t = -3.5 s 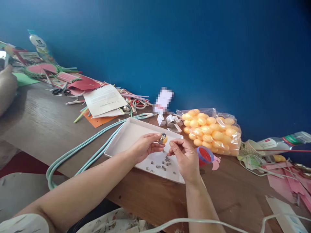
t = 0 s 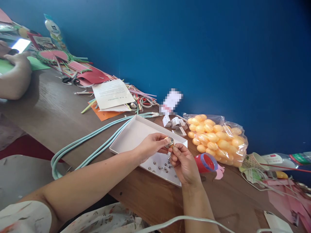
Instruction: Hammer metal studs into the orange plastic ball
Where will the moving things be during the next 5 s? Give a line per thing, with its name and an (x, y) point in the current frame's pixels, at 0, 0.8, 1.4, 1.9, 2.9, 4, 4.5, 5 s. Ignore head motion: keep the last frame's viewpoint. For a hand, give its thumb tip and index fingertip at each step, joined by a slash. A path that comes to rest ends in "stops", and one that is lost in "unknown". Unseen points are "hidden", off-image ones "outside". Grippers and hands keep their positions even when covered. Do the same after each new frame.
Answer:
right hand: (174, 147)/(176, 148) (174, 147)/(176, 148) (174, 147)/(176, 148) (174, 147)/(176, 148) (173, 148)/(175, 149) (205, 176)/(204, 172) unknown

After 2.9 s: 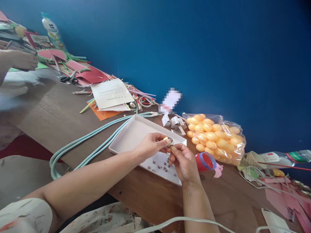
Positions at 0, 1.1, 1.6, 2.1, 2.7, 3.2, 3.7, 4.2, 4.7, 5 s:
wooden-handled hammer: hidden (209, 211) hidden hidden (184, 191) (182, 188) (180, 187) (185, 190) (180, 186) (180, 186)
left hand: (174, 140)/(172, 142) (167, 134)/(169, 141) (168, 137)/(170, 142) (173, 141)/(172, 145) (175, 141)/(172, 143) (176, 141)/(173, 143) (175, 141)/(172, 142) stops
right hand: (172, 147)/(174, 148) (204, 175)/(203, 170) unknown

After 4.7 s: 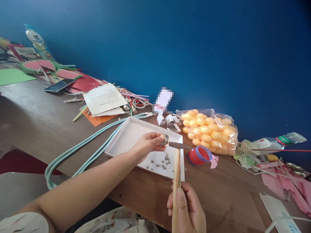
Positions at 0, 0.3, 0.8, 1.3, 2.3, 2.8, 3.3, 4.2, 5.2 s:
wooden-handled hammer: (177, 180) (177, 180) (179, 181) (177, 181) (176, 181) (174, 179) (175, 178) (175, 180) (204, 199)
right hand: (181, 188)/(175, 187) (180, 189)/(174, 187) (181, 190)/(176, 187) (179, 189)/(174, 186) (180, 189)/(174, 187) (178, 189)/(173, 186) (178, 187)/(173, 185) (178, 189)/(173, 188) (203, 210)/(208, 204)

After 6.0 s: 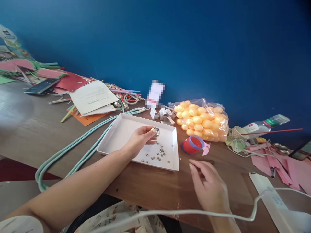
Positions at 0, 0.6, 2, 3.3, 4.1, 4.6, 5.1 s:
orange plastic ball with studs: (155, 132) (152, 130) (159, 136) (161, 139) stops
left hand: (158, 129)/(157, 131) (154, 125)/(154, 128) (160, 132)/(161, 133) (162, 134)/(163, 140) (163, 134)/(163, 140) (163, 135)/(163, 139) (165, 136)/(165, 143)
right hand: (194, 167)/(191, 161) (159, 140)/(158, 141) (166, 143)/(167, 143) stops

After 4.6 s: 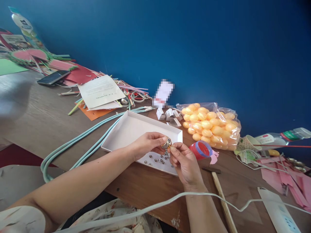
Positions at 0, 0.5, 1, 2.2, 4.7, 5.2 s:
wooden-handled hammer: (222, 197) (222, 197) (222, 197) (222, 197) hidden (174, 182)
left hand: (171, 138)/(169, 143) (172, 140)/(171, 147) (172, 142)/(171, 148) (171, 141)/(172, 146) (168, 135)/(170, 136) (168, 136)/(171, 135)

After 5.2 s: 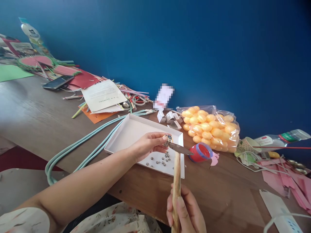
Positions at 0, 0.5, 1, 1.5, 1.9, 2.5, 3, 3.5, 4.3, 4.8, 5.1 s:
wooden-handled hammer: (177, 183) (181, 183) (181, 182) (177, 182) (179, 182) (186, 186) (216, 204) (214, 194) stops
right hand: (180, 196)/(174, 190) (182, 195)/(175, 189) (181, 193)/(175, 187) (179, 193)/(173, 187) (180, 192)/(173, 186) (188, 196)/(185, 189) (222, 217)/(222, 208) (186, 169)/(182, 166) (173, 151)/(172, 151) (175, 149)/(174, 150) (177, 148)/(177, 150)

